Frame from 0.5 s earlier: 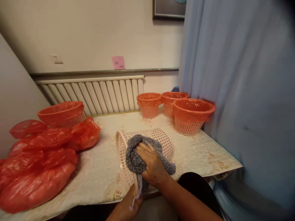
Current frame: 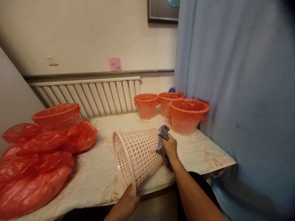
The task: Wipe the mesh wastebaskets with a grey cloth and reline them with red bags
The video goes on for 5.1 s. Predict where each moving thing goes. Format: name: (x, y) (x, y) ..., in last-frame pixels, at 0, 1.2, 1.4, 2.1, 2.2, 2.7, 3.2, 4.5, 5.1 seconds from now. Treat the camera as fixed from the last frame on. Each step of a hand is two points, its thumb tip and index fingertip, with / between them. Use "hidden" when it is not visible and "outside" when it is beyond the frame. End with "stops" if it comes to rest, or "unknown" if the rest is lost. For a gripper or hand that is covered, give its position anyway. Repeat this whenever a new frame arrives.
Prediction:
grey cloth: (164, 141) (139, 157) (140, 156) (160, 144) (151, 153) (138, 156) (141, 155) (141, 153) (145, 149)
left hand: (140, 194)/(146, 178) (136, 175)/(140, 166) unknown
right hand: (163, 137)/(162, 133) (134, 168)/(124, 152) (134, 167)/(125, 149) (156, 145)/(158, 136) (145, 159)/(145, 144) (133, 166)/(123, 150) (134, 164)/(126, 148) (130, 163)/(125, 145) (137, 154)/(133, 139)

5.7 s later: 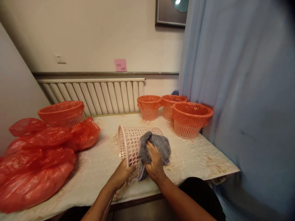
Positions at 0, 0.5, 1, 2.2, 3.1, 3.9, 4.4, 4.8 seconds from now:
pale pink mesh wastebasket: (141, 149) (144, 155) (142, 154) (144, 148) (143, 156) (143, 149) (144, 147) (144, 151)
grey cloth: (153, 150) (150, 153) hidden (142, 162) (139, 160) (167, 143) (144, 157) (141, 158)
left hand: (139, 166)/(142, 156) (143, 185)/(147, 178) (141, 176)/(143, 165) (138, 168)/(142, 161) (137, 181)/(138, 172) (134, 161)/(134, 152) (136, 166)/(139, 159) (138, 178)/(142, 174)
right hand: (146, 159)/(144, 144) (141, 156)/(137, 141) unknown

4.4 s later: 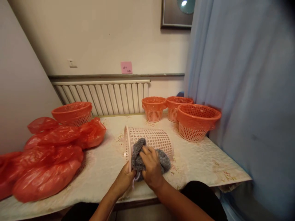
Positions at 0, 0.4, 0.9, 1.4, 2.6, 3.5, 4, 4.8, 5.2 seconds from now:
pale pink mesh wastebasket: (147, 148) (148, 152) (147, 151) (146, 150) (148, 152) (148, 150) (150, 154) (148, 153) (148, 152)
grey cloth: (147, 158) (145, 158) (146, 157) (170, 147) (146, 159) (154, 157) (147, 159) (155, 155) (158, 153)
left hand: (140, 166)/(142, 159) (142, 179)/(145, 175) (138, 167)/(140, 158) (137, 167)/(139, 158) (141, 170)/(143, 159) (142, 163)/(144, 158) (143, 187)/(149, 179) (141, 170)/(144, 159) (142, 170)/(145, 162)
right hand: (146, 167)/(138, 152) (141, 158)/(133, 150) (142, 159)/(134, 152) (172, 146)/(167, 135) (142, 159)/(135, 152) (153, 162)/(146, 149) (143, 157)/(135, 149) unknown

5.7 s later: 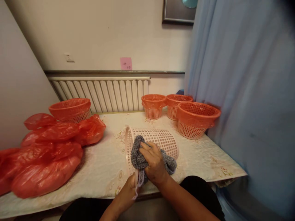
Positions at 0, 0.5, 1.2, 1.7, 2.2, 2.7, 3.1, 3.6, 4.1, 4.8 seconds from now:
grey cloth: (149, 157) (151, 157) (172, 146) (147, 161) (147, 160) (147, 159) (152, 153) (159, 151) (173, 149) (144, 159)
left hand: (147, 181)/(151, 177) (146, 169)/(148, 162) (142, 168)/(145, 157) (144, 168)/(148, 164) (142, 180)/(148, 173) (147, 182)/(150, 178) (142, 167)/(144, 157) (142, 167)/(145, 158) (142, 169)/(145, 160) (144, 174)/(148, 166)
right hand: (145, 157)/(137, 148) (145, 158)/(137, 151) (172, 145)/(167, 135) (145, 164)/(136, 155) (143, 162)/(136, 154) (145, 161)/(137, 152) (151, 151)/(143, 144) (158, 153)/(152, 142) (176, 142)/(171, 133) (143, 158)/(134, 149)

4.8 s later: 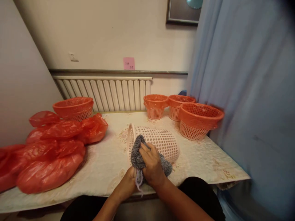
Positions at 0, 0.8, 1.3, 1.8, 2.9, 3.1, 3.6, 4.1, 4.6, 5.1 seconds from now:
pale pink mesh wastebasket: (153, 148) (148, 152) (153, 149) (151, 149) (152, 155) (153, 153) (149, 151) (153, 148) (151, 154) (150, 157)
grey cloth: (147, 158) (165, 150) (155, 156) (175, 149) (145, 154) (146, 159) (167, 149) (155, 156) (144, 154) (147, 161)
left hand: (146, 173)/(151, 166) (146, 166)/(147, 155) (146, 166)/(147, 157) (143, 169)/(146, 160) (144, 184)/(148, 178) (145, 177)/(147, 165) (141, 162)/(142, 152) (143, 165)/(146, 156) (142, 178)/(146, 173) (141, 172)/(144, 159)
right hand: (145, 158)/(137, 148) (169, 144)/(161, 135) (155, 157)/(147, 146) (177, 145)/(171, 135) (146, 152)/(135, 144) (146, 155)/(135, 148) (170, 141)/(163, 138) (156, 159)/(149, 147) (144, 150)/(134, 141) (148, 155)/(137, 146)

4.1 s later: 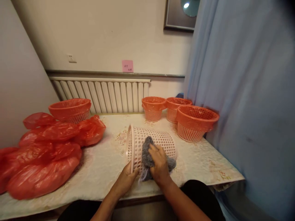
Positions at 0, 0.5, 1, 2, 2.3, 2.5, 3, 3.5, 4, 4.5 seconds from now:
pale pink mesh wastebasket: (151, 150) (150, 156) (148, 159) (146, 156) (146, 158) (145, 157) (145, 156) (147, 156) (146, 158) (141, 157)
grey cloth: (153, 158) (143, 156) (145, 163) (141, 160) (142, 157) (142, 160) (176, 162) (141, 167) (143, 160) (174, 163)
left hand: (141, 167)/(144, 159) (140, 181)/(144, 176) (139, 174)/(142, 161) (137, 180)/(142, 171) (138, 181)/(142, 173) (138, 174)/(141, 160) (137, 170)/(141, 159) (139, 182)/(144, 173) (139, 177)/(143, 164) (136, 172)/(141, 167)
right hand: (154, 161)/(147, 149) (143, 152)/(133, 144) (147, 158)/(136, 148) (141, 158)/(132, 146) (142, 151)/(132, 141) (142, 156)/(132, 145) (180, 155)/(174, 147) (142, 166)/(133, 153) (143, 156)/(132, 145) (176, 152)/(172, 147)

